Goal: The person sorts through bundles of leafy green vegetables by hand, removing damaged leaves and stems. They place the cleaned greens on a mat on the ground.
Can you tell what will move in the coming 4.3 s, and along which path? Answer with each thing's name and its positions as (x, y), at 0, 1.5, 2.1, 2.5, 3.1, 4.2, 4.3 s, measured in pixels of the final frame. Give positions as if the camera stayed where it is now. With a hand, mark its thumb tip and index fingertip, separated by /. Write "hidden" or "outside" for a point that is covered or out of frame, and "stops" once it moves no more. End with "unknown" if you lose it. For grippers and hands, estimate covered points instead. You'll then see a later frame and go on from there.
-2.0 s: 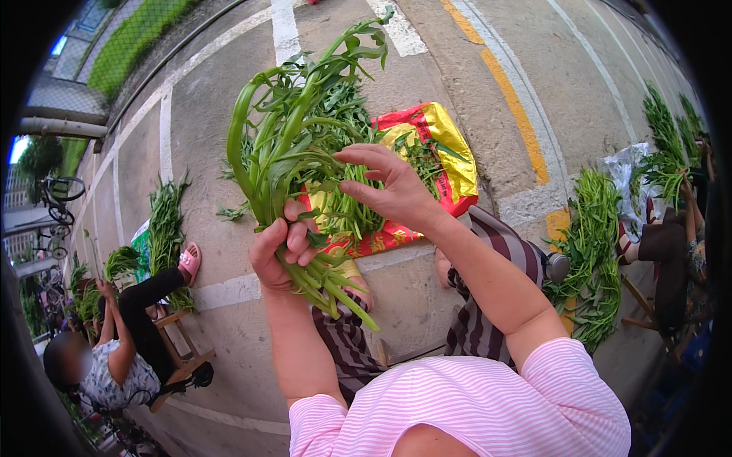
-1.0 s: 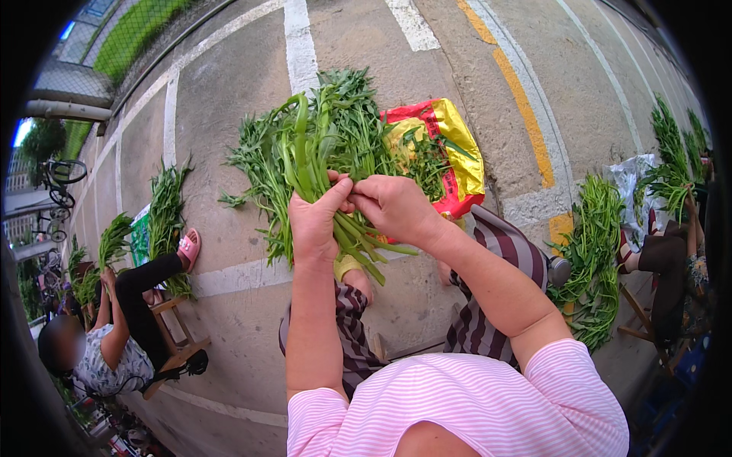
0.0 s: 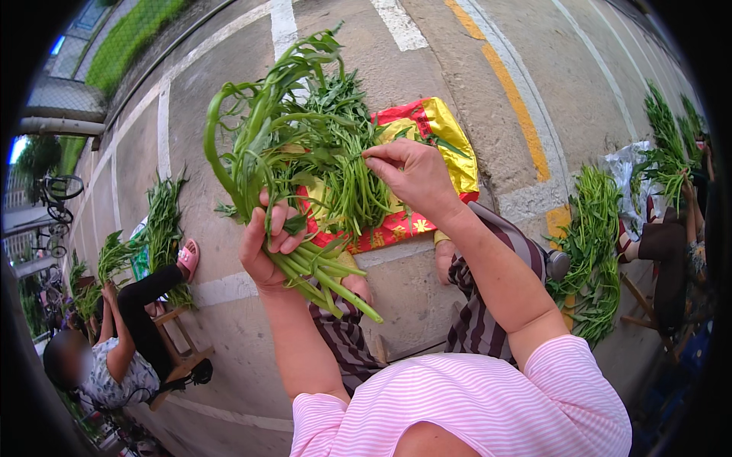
bunch of water spinach: (258, 177) (286, 174) (339, 179) (336, 159) (363, 168) (337, 205) (327, 203)
left hand: (254, 210)/(264, 198) (286, 229)/(301, 218) (336, 246)/(344, 222) (327, 211)/(322, 197) (356, 207)/(352, 192) (301, 182)/(345, 172) (337, 193)/(352, 176)
right hand: (372, 162)/(372, 157) (359, 164)/(356, 162) (402, 131)/(395, 135) (390, 141)/(390, 147) (371, 151)/(354, 173) (351, 249)/(333, 234) (349, 265)/(339, 247)

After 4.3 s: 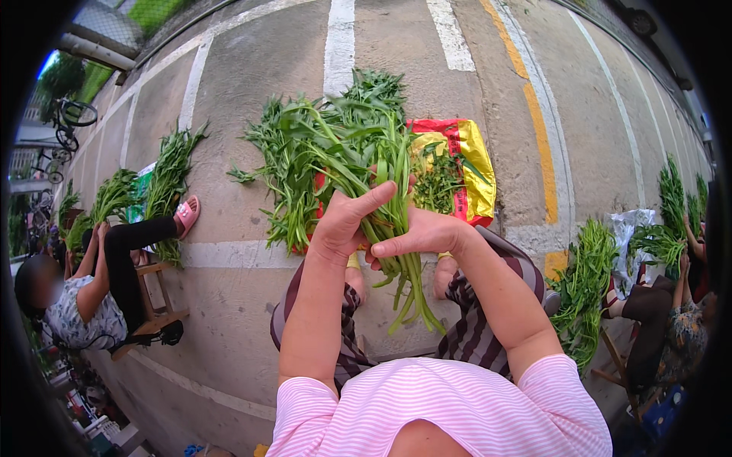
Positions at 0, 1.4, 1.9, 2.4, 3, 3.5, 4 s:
bunch of water spinach: (368, 189) (375, 168) (355, 170) (331, 172) (316, 169) (330, 170) (330, 196)
left hand: (385, 181)/(397, 169) (394, 201)/(389, 187) (376, 195)/(373, 185) (359, 187)/(352, 180) (344, 182)/(334, 172) (358, 187)/(348, 175) (325, 166)/(336, 166)
right hand: (377, 253)/(363, 235) (412, 157)/(412, 159) (433, 142)/(428, 140) (433, 154)/(432, 152) (429, 172)/(428, 165) (440, 157)/(440, 157) (438, 162)/(449, 160)

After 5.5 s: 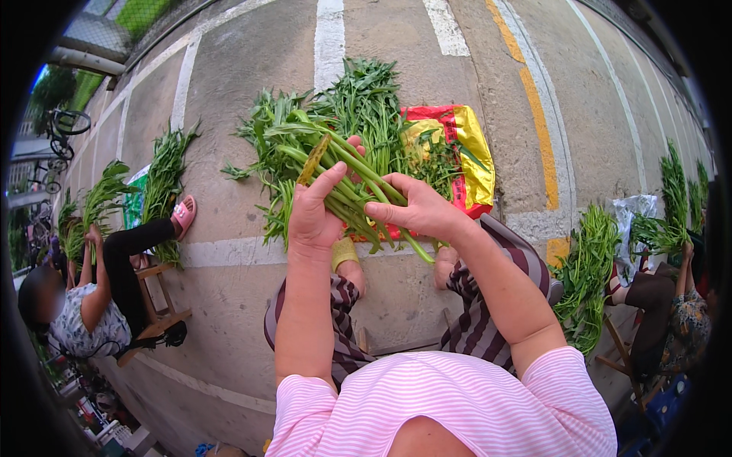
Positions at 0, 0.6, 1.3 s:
left hand: (342, 164)/(341, 137) (319, 158)/(330, 140) (283, 153)/(328, 132)
right hand: (368, 211)/(373, 191) (385, 187)/(367, 184) (370, 219)/(359, 184)

